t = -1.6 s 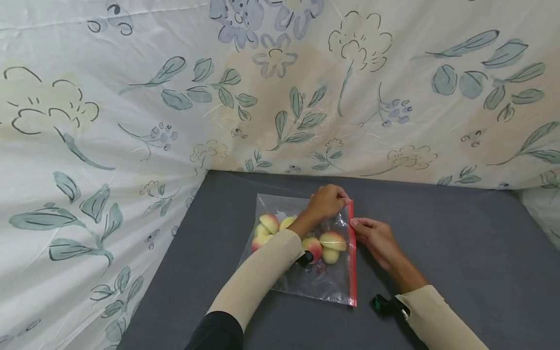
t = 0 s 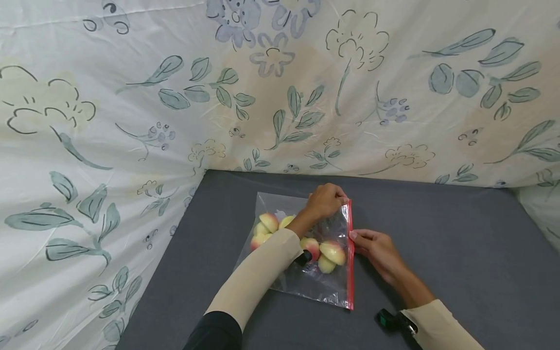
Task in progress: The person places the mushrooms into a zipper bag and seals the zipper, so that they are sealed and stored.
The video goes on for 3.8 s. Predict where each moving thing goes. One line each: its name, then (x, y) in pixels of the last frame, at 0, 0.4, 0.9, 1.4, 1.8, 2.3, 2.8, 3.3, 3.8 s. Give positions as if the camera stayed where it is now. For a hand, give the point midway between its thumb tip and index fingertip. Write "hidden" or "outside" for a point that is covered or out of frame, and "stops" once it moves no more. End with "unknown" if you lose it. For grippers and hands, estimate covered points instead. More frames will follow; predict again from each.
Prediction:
left hand: (350, 200) (349, 200) (347, 197) (346, 196) (345, 196) (342, 192) stops
right hand: (351, 235) (351, 240) (351, 246) (351, 253) (351, 260) (351, 268) (351, 277) (352, 288) (352, 298)

